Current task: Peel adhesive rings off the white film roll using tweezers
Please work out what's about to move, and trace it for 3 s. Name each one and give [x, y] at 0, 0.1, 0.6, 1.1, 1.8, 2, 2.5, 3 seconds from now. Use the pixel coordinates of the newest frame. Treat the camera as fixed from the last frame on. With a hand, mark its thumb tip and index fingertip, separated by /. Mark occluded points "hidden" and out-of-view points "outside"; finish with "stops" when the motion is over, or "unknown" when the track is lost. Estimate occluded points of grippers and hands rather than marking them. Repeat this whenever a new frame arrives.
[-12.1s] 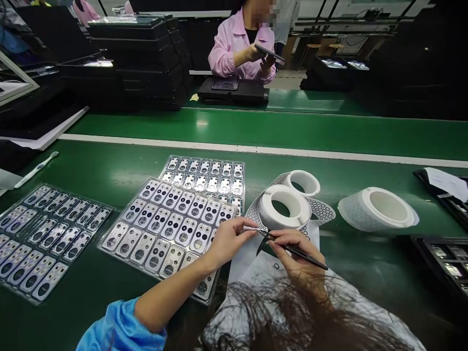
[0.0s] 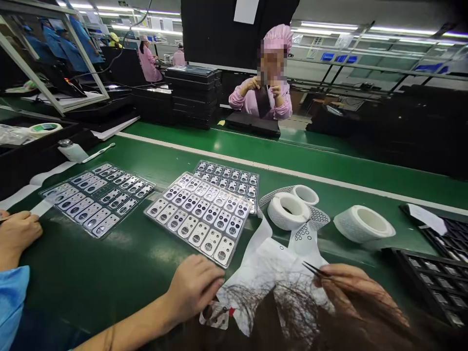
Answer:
black tweezers: [322, 274] [321, 260] [319, 245] [302, 236] [292, 231] stops
silver camera plate: hidden [221, 255] [268, 215] [264, 217] [266, 219] stops
left hand: [222, 276]/[225, 280] [231, 253]/[233, 253] [272, 219]/[270, 213] [273, 218]/[270, 217] unknown
right hand: [320, 280]/[327, 283] [316, 265]/[323, 270] [298, 235]/[301, 239] [286, 226]/[287, 229] [278, 225]/[280, 228] stops

